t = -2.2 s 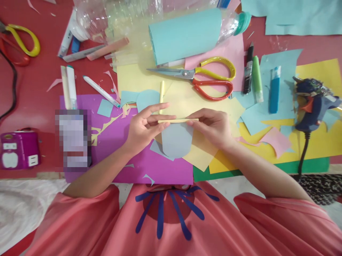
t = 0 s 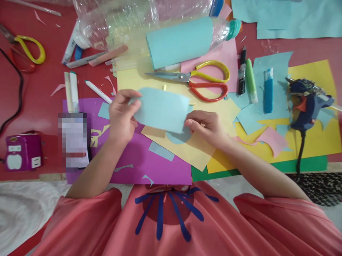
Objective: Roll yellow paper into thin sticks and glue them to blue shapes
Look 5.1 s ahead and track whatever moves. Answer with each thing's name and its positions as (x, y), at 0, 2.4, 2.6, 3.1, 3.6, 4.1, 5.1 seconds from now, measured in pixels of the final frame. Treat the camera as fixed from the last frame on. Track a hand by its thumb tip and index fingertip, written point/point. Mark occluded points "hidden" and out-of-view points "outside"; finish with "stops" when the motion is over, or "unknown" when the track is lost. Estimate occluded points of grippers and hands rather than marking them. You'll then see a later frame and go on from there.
larger rounded blue paper shape: (162, 110) (167, 131) (167, 132) (165, 134) (165, 134) (165, 134) (164, 132)
dark blue hot glue gun: (308, 102) (218, 106) (218, 110) (214, 119) stops
left hand: (142, 100)/(137, 99) (166, 121)/(152, 129) (164, 120)/(149, 130) (166, 121)/(157, 130) (166, 121)/(161, 129) (166, 121)/(161, 129) (162, 118)/(156, 127)
right hand: (184, 122)/(185, 128) (206, 121)/(203, 123) (203, 123)/(202, 125) (199, 131)/(206, 134) stops

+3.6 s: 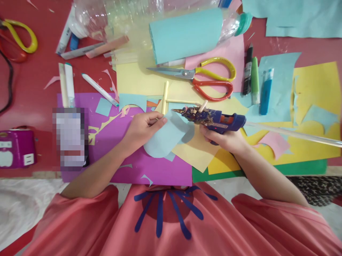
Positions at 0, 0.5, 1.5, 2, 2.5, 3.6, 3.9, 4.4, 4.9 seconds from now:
larger rounded blue paper shape: (167, 134) (166, 134) (165, 131) (163, 129) (161, 126) (157, 121) (156, 119) (155, 118) (154, 117)
left hand: (168, 120)/(162, 128) (168, 120)/(162, 127) (164, 116)/(157, 126) (161, 113)/(153, 124) (158, 111)/(151, 121) (152, 106)/(146, 117) (151, 104)/(144, 115) stops

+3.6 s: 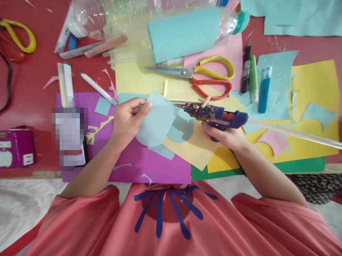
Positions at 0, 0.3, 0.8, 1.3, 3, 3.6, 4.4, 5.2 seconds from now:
larger rounded blue paper shape: (156, 120) (155, 118) (154, 117) (153, 116) (149, 111) (152, 115) (173, 124) (173, 132)
rolled yellow paper stick: (165, 89) (165, 89) (165, 89) (165, 89) (165, 89) (165, 89) (191, 82) (174, 108)
dark blue hot glue gun: (219, 117) (220, 117) (221, 117) (221, 116) (239, 123) stops
left hand: (151, 105)/(145, 116) (150, 103)/(143, 114) (151, 100)/(142, 112) (151, 100)/(142, 112) (141, 92)/(134, 107) (141, 99)/(135, 111) (169, 119)/(165, 113) (170, 125)/(166, 123)
right hand: (204, 129)/(210, 132) (203, 128)/(209, 132) (204, 128)/(210, 132) (205, 128)/(210, 132) (254, 101)/(268, 116) (169, 83)/(171, 92) (211, 94)/(203, 96) (191, 110)/(187, 112)

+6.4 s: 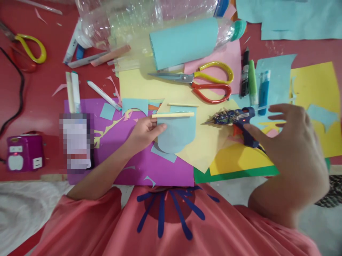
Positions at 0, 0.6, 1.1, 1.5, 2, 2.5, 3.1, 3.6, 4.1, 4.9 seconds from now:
rolled yellow paper stick: (173, 115) (175, 115) (177, 119) (175, 117) (177, 117) (173, 123) (173, 123) (173, 124) (176, 121) (176, 120)
dark blue hot glue gun: (238, 121) (270, 114) stops
left hand: (168, 127)/(171, 126) (169, 128)/(169, 129) (172, 130)/(169, 131) (170, 129)/(170, 128) (171, 130)/(172, 127) (171, 127)/(172, 121) (170, 127)/(171, 123) (172, 128)/(172, 125) (168, 126)/(169, 122) (167, 122)/(164, 120)
right hand: (240, 127)/(263, 112) (256, 127)/(292, 123) (190, 127)/(192, 111) (178, 123)/(181, 118) (180, 121)/(184, 120) (176, 130)/(177, 125) (177, 126)/(178, 124) (176, 127)/(177, 126) (178, 124)/(180, 124) (179, 122)/(182, 122)

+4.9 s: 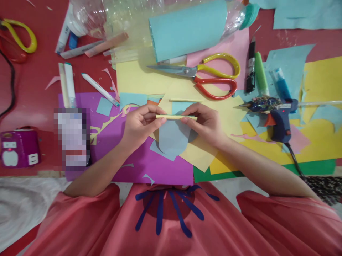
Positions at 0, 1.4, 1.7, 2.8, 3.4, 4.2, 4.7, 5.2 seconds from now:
left hand: (166, 120)/(163, 116) (172, 127)/(171, 113) (172, 125)/(172, 119) (170, 127)/(172, 119) (171, 127)/(176, 123) (168, 122)/(160, 94) (168, 120)/(154, 89) (168, 120)/(156, 89)
right hand: (179, 119)/(182, 119) (178, 126)/(177, 125) (177, 129)/(174, 123) (179, 127)/(176, 127) (178, 125)/(177, 127) (179, 127)/(172, 119) (180, 126)/(171, 120) (193, 122)/(179, 120)

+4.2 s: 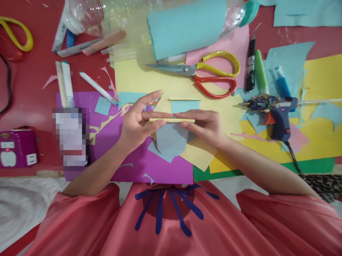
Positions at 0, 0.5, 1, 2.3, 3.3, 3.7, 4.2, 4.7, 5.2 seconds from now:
small blue paper shape with yellow stick: (183, 105) (183, 105) (183, 105) (183, 105) (179, 118) (168, 114) (139, 79) (131, 73) (131, 73)
larger rounded blue paper shape: (172, 136) (172, 136) (172, 136) (175, 131) (176, 128) (165, 119) (136, 100) (127, 97) (127, 97)
rolled yellow paper stick: (172, 120) (171, 119) (171, 118) (175, 111) (181, 106) (164, 97) (137, 79) (124, 77) (124, 77)
pale yellow paper sheet: (199, 146) (199, 146) (199, 146) (199, 146) (199, 146) (199, 146) (199, 146) (187, 132) (190, 124)
left hand: (167, 121)/(158, 93) (167, 119)/(153, 88) (167, 119)/(155, 88) (143, 102)/(140, 95) (159, 110)/(152, 122) (164, 122)/(152, 137) (165, 121)/(163, 124) (161, 116)/(162, 108) (161, 116)/(163, 105)
right hand: (178, 126)/(171, 118) (179, 125)/(170, 119) (192, 121)/(178, 119) (183, 114)/(179, 113) (189, 109)/(183, 104) (174, 100)/(166, 100) (154, 82)/(159, 90) (186, 112)/(196, 123) (193, 104)/(199, 120)

